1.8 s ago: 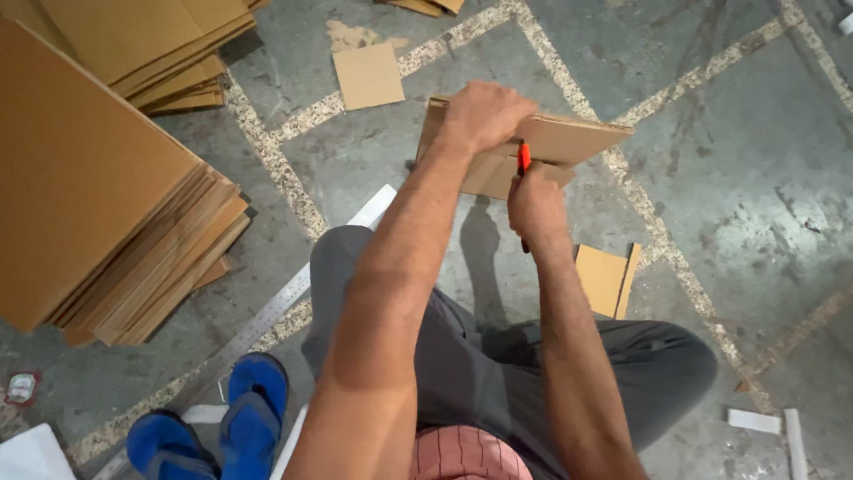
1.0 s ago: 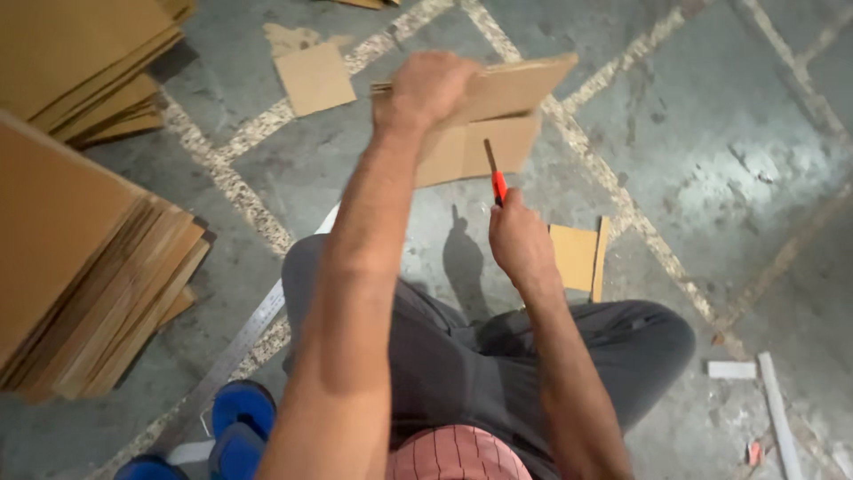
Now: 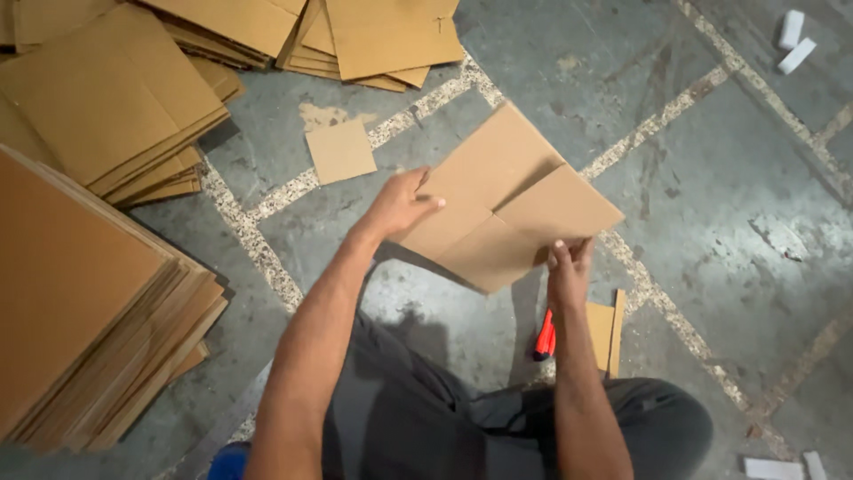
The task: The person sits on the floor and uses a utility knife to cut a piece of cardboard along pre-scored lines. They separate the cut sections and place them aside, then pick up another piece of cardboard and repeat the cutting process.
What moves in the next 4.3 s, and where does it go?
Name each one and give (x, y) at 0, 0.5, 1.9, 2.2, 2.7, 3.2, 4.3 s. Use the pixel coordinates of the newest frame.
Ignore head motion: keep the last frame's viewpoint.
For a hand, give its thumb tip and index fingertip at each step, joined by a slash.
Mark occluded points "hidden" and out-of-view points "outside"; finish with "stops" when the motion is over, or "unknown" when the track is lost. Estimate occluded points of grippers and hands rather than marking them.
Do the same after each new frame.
bundle of scored cardboard sheets: (496, 203) (491, 194) (480, 207) (499, 205) (488, 218) (482, 220) (473, 221)
red utility knife: (546, 333) (546, 333) (546, 333) (546, 333) (546, 333) (551, 305) (483, 266)
left hand: (444, 201)/(437, 171) (420, 199)/(415, 175) (426, 212)/(414, 200) (439, 201)/(423, 171) (479, 213)/(470, 195) (473, 208)/(472, 198) (467, 211)/(469, 190)
right hand: (557, 249)/(583, 225) (549, 226)/(556, 210) (531, 230)/(533, 225) (538, 239)/(543, 226) (486, 250)/(485, 246) (537, 315)/(555, 304) (473, 288)/(497, 259)

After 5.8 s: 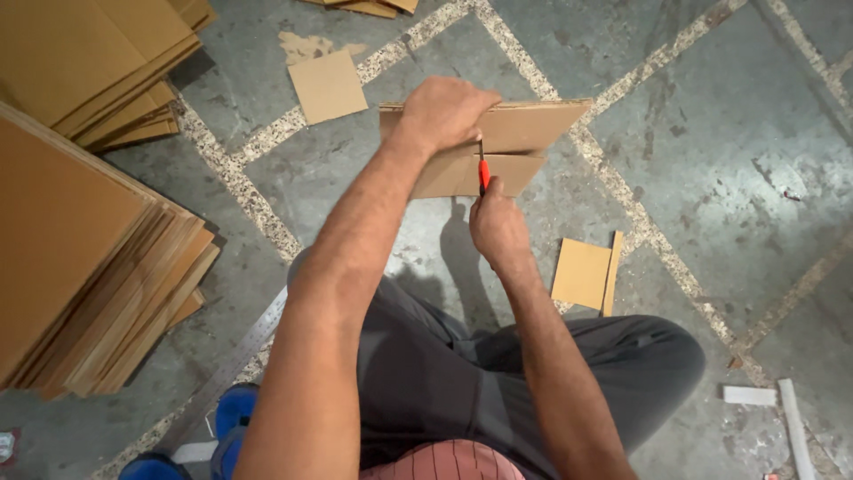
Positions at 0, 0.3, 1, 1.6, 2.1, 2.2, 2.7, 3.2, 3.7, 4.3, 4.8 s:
bundle of scored cardboard sheets: (476, 149) (474, 149) (477, 149) (478, 148) (477, 154) (475, 161) (477, 162) (481, 163) (495, 140) (490, 203) (477, 206)
red utility knife: (484, 180) (482, 184) (482, 181) (476, 179) (476, 184) (475, 188) (479, 193) (493, 208) (536, 269) (540, 316) (540, 316)
left hand: (479, 132)/(489, 107) (481, 134)/(491, 106) (486, 124)/(497, 112) (488, 120)/(491, 119) (487, 129)/(491, 125) (487, 130)/(491, 129) (490, 136)/(492, 134) (491, 134)/(491, 134) (486, 118)/(479, 83) (438, 198)/(440, 179) (407, 195)/(401, 171)
right hand: (480, 197)/(493, 192) (479, 199)/(492, 191) (479, 194)/(493, 187) (477, 184)/(489, 184) (478, 186)/(483, 189) (481, 189)/(485, 190) (479, 187)/(485, 193) (490, 207)/(499, 208) (520, 274)/(527, 273) (571, 210)/(570, 193) (549, 232)/(546, 218)

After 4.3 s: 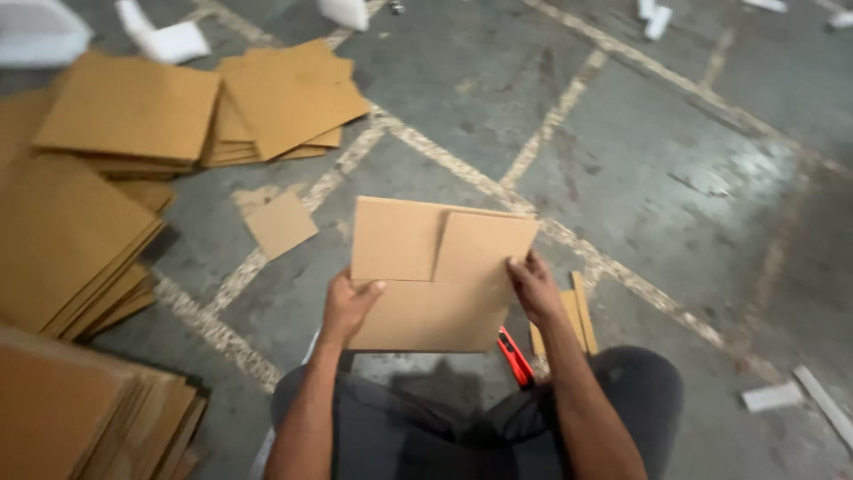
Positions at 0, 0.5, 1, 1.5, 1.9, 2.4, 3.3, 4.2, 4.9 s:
bundle of scored cardboard sheets: (435, 275) (429, 280) (418, 276) (369, 283) (376, 286) (369, 282) (305, 229) (420, 243) (418, 244)
red utility knife: (513, 356) (513, 356) (513, 356) (513, 356) (513, 356) (513, 356) (513, 356) (506, 306) (413, 249)
left hand: (382, 284)/(381, 267) (365, 288)/(356, 269) (379, 293)/(365, 281) (379, 309)/(367, 292) (364, 310)/(375, 303) (351, 323)/(357, 315) (317, 301)/(326, 307) (412, 291)/(412, 272) (416, 291)/(413, 276)
right hand: (509, 260)/(507, 246) (497, 284)/(493, 273) (475, 321)/(477, 312) (420, 346)/(410, 326) (416, 348)/(400, 333) (403, 349)/(383, 333) unknown

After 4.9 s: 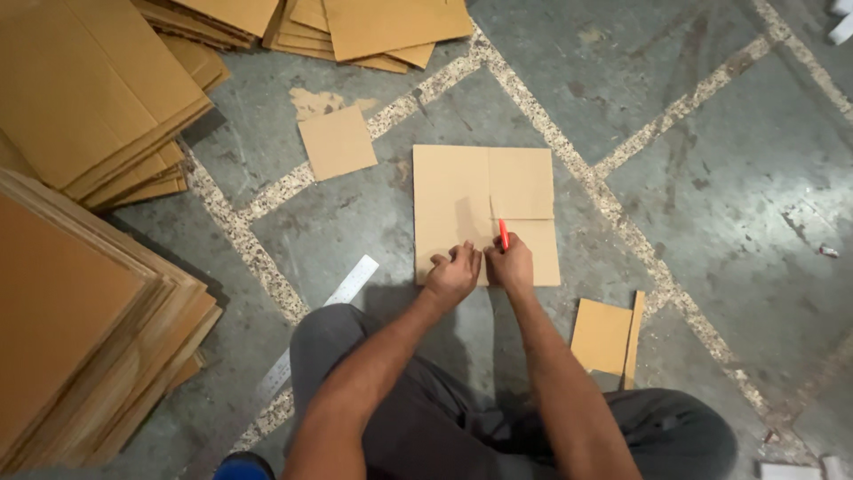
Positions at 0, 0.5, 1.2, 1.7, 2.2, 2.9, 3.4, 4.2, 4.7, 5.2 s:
red utility knife: (504, 237) (479, 229) (422, 219) (420, 209) (459, 189) (553, 128) (537, 129) (527, 240) (501, 56) (482, 16)
left hand: (469, 266)/(471, 249) (476, 268)/(475, 250) (422, 240)/(422, 223) (423, 239)/(425, 226) (475, 247)/(483, 215) (472, 240)/(484, 214) (466, 269)/(487, 217) (467, 274)/(487, 213) (469, 248)/(485, 213) (469, 247)/(486, 214)
right hand: (488, 248)/(499, 243) (489, 251)/(501, 247) (496, 250)/(507, 246) (495, 251)/(507, 248) (491, 253)/(503, 250) (508, 235)/(520, 219) (511, 233)/(522, 215) (530, 285)/(517, 300) (508, 182)/(511, 169) (500, 160)/(501, 153)

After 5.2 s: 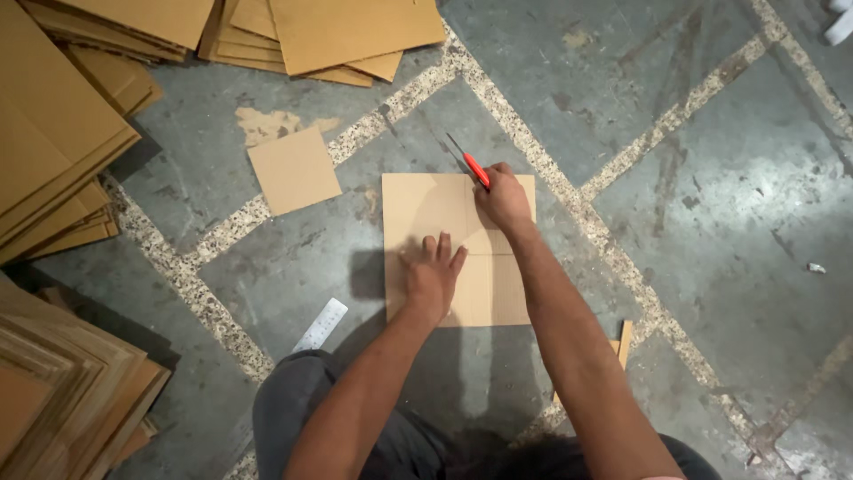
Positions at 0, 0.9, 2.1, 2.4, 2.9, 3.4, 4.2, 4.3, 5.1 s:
red utility knife: (477, 171) (477, 173) (480, 176) (484, 178) (487, 178) (487, 174) (530, 200) (521, 248) (504, 325)
left hand: (443, 284)/(462, 246) (443, 298)/(460, 249) (450, 330)/(461, 276) (451, 332)/(463, 280) (450, 332)/(461, 285) (451, 298)/(457, 275) (446, 285)/(462, 252) stops
right hand: (477, 183)/(478, 174) (476, 187)/(480, 179) (480, 191)/(483, 178) (483, 192)/(487, 182) (484, 194)/(490, 185) (484, 190)/(485, 179) (510, 216)/(519, 208) (505, 259)/(520, 242) (495, 349)/(518, 317)

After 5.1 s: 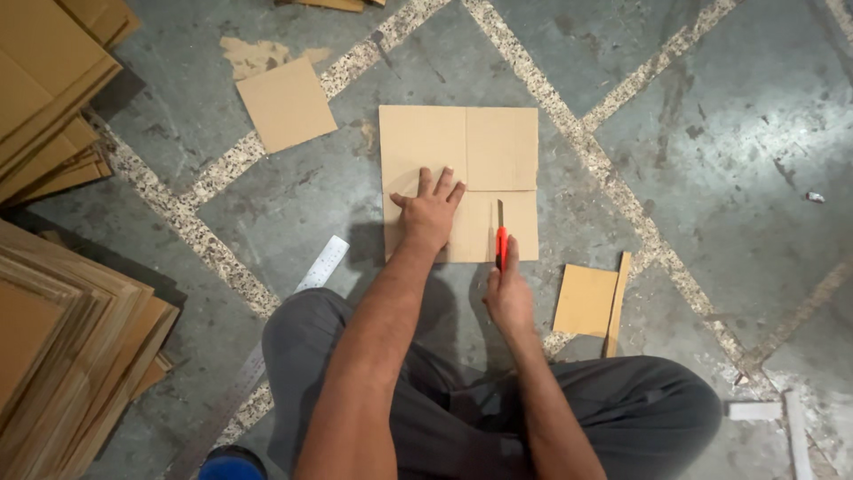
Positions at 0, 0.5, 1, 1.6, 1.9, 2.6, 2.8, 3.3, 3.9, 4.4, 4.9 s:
red utility knife: (501, 249) (479, 239) (478, 233) (477, 232) (477, 232) (477, 245) (478, 248) (477, 253) (478, 262) (481, 271) (483, 285)
left hand: (447, 212)/(461, 182) (446, 241)/(465, 182) (453, 226)/(467, 177) (456, 208)/(466, 182) (452, 217)/(465, 178) (453, 211)/(466, 176) (448, 213)/(464, 173) (448, 214)/(462, 173) (442, 216)/(464, 170) stops
right hand: (493, 272)/(515, 241) (478, 261)/(484, 222) (474, 255)/(481, 216) (476, 252)/(481, 215) (477, 254)/(479, 217) (478, 267)/(480, 229) (479, 270)/(481, 231) (479, 274)/(480, 236) (480, 284)/(482, 245) (482, 295)/(485, 255) (484, 310)/(487, 268)

